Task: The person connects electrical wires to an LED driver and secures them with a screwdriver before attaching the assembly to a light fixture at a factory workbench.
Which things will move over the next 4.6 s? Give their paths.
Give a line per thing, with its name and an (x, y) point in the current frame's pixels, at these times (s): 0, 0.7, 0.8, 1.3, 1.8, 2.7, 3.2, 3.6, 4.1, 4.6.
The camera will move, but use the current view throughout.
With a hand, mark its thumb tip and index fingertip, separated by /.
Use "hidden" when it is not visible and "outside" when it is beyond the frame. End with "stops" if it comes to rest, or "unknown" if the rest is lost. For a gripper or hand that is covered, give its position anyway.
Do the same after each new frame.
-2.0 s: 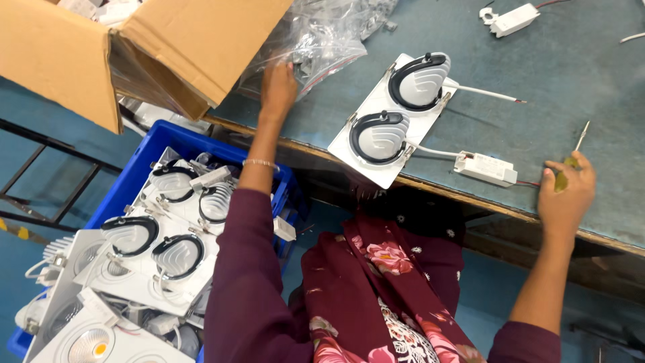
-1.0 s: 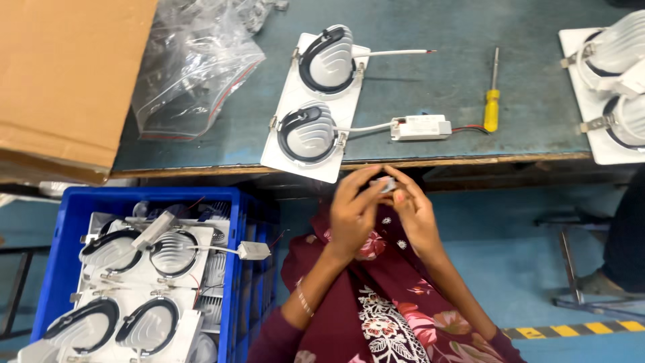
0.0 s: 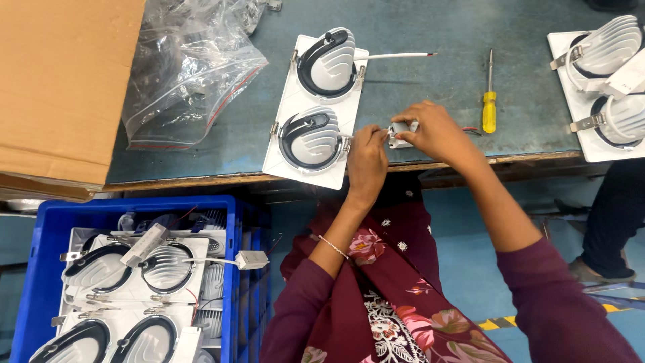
white LED driver: (405, 134) (410, 137) (413, 138) (429, 128) (425, 134) (426, 135) (434, 137) (434, 136) (427, 125) (373, 52)
left hand: (383, 138)/(384, 132) (386, 143)/(389, 134) (389, 141)/(390, 134) (390, 144)/(385, 130) (381, 146)/(378, 131) (379, 149)/(381, 131) (388, 149)/(382, 132) (384, 145)/(379, 132) (385, 143)/(378, 130) (375, 136)/(366, 99)
right hand: (397, 139)/(394, 121) (404, 138)/(398, 128) (403, 136)/(401, 129) (391, 148)/(386, 134) (386, 151)/(394, 134) (387, 154)/(389, 133) (393, 150)/(394, 133) (392, 147)/(393, 133) (390, 163)/(423, 136) (367, 101)/(370, 66)

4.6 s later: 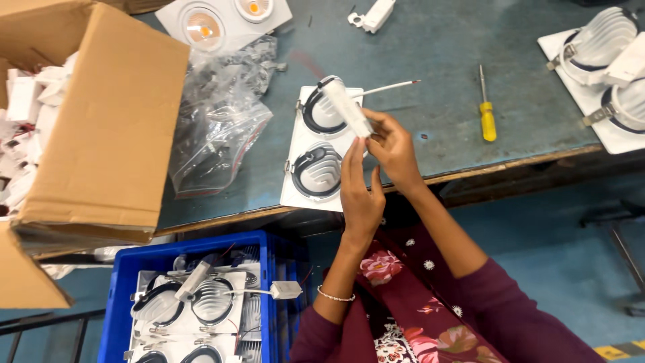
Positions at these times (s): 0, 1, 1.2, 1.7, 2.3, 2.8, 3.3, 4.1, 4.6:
white twin-lamp light fixture: (321, 144) (315, 131) (314, 131) (296, 141) (297, 148) stops
white LED driver: (348, 107) (289, 128) stops
white LED driver: (379, 14) (379, 14) (379, 14) (379, 14) (379, 14) (379, 14) (379, 14) (371, 23) (386, 79)
left hand: (376, 170)/(361, 140) (321, 155)/(317, 136) (320, 157)/(317, 139) (298, 165)/(298, 142) (383, 149)/(382, 149) (383, 157)/(380, 155) (371, 147)/(373, 146) (370, 144)/(372, 145) (374, 141)/(374, 141)
right hand: (366, 140)/(363, 111) (413, 119)/(423, 100) (409, 108)/(411, 104) (392, 147)/(392, 147) (392, 150)/(394, 148) (391, 155)/(389, 153) (385, 152)/(382, 154) (382, 31)/(365, 20) (394, 88)/(393, 67)

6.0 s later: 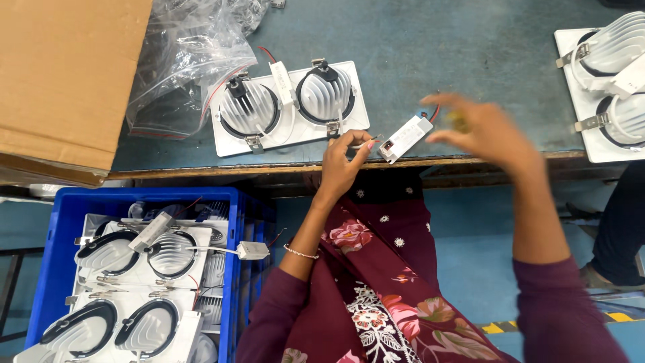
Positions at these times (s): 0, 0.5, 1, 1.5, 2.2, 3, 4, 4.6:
yellow-handled screwdriver: (459, 121) (442, 152) (407, 162) (411, 181) (481, 128) (426, 124) stops
left hand: (370, 145)/(369, 142) (369, 145)/(367, 143) (371, 147)/(371, 148) (372, 153)/(372, 149) (380, 147)/(376, 144) (383, 148)/(379, 145) stops
right hand: (432, 143)/(433, 103) (406, 156)/(410, 126) (378, 156)/(383, 144) (387, 153)/(396, 158) (579, 86)/(521, 131) (498, 84)/(467, 131) (488, 81)/(465, 129) (493, 95)/(467, 136)

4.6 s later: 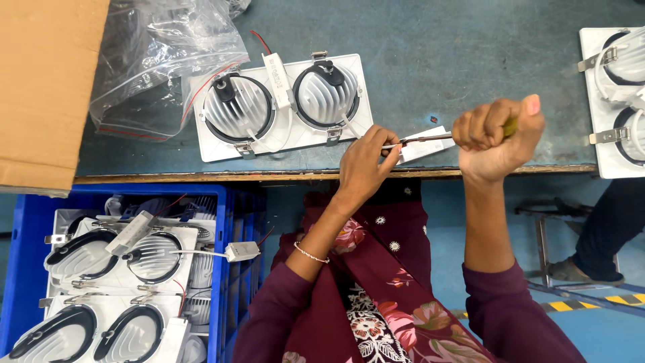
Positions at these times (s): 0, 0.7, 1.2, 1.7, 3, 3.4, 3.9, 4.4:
yellow-handled screwdriver: (456, 134) (442, 122) (437, 121) (438, 118) (439, 124) (440, 125) (445, 122) (455, 121)
left hand: (400, 147)/(393, 145) (395, 146)/(391, 140) (392, 146)/(390, 141) (392, 144)/(396, 131) (392, 136)/(387, 130) (381, 117)/(372, 119) (395, 118)/(391, 122) (393, 126)/(388, 127)
right hand: (541, 105)/(498, 146) (506, 67)/(483, 117) (488, 62)/(475, 111) (476, 57)/(471, 105) (476, 66)/(471, 114) (475, 69)/(469, 115) (480, 64)/(472, 112) (510, 60)/(496, 110)

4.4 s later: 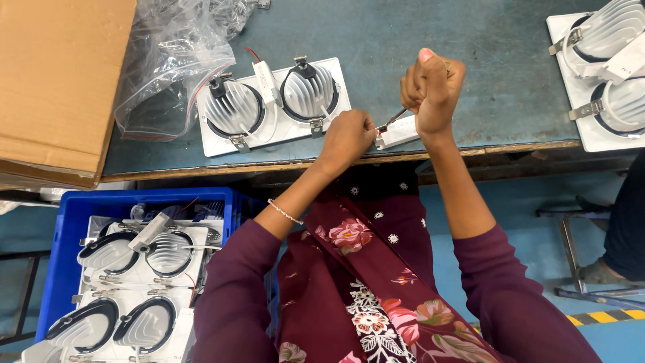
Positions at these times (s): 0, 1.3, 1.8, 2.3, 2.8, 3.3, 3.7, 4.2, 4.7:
yellow-handled screwdriver: (405, 109) (508, 92) (511, 101) stops
white LED driver: (400, 132) (412, 129) (409, 129) (408, 127) (404, 131) (420, 136) (423, 145) (420, 142) (419, 136)
clear plastic zip bag: (173, 69) (173, 69) (173, 69) (173, 69) (173, 69) (196, 49) (185, 56) (195, 70) (199, 67)
left hand: (371, 129)/(367, 130) (384, 124)/(384, 123) (383, 123)/(381, 122) (375, 125)/(376, 123) (262, 135)/(257, 118) (183, 59)/(186, 50) (199, 27)/(203, 21) (199, 13)/(199, 7) (200, 12)/(200, 5)
right hand: (428, 51)/(434, 95) (543, 90)/(546, 92) (401, 143)/(407, 116) (401, 141)/(408, 115) (404, 140)/(411, 117) (443, 132)/(440, 125) (448, 135)/(443, 132) (447, 132)/(441, 128) (447, 126)/(441, 122)

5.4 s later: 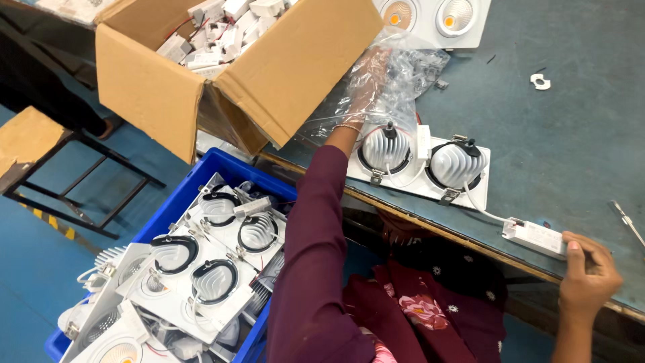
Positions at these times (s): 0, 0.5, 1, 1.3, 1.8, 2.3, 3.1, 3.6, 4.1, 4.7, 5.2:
small grey terminal cover: hidden hidden hidden hidden hidden (514, 47) (474, 270) (482, 284) (481, 291) (494, 284) (542, 288)
handful of grey plastic covers: hidden (363, 87) (325, 130) (474, 76) (439, 67) (438, 84) stops
left hand: (386, 56)/(384, 50) (361, 66)/(370, 69) (311, 115)/(319, 118) (468, 63)/(472, 78) (454, 67)/(440, 66) (523, 30)/(514, 48) (459, 259)/(469, 272) (466, 278)/(475, 293) (474, 284)/(472, 298) (481, 265)/(470, 273) (497, 224)/(502, 216)
right hand: (572, 248)/(565, 241) (573, 244)/(567, 237) (572, 244)/(564, 238) (574, 241)/(567, 237) (575, 241)/(567, 239) (584, 245)/(576, 242) (479, 275)/(479, 263) (484, 289)/(483, 273) (477, 298)/(480, 283) (493, 294)/(498, 276) (536, 297)/(549, 281)

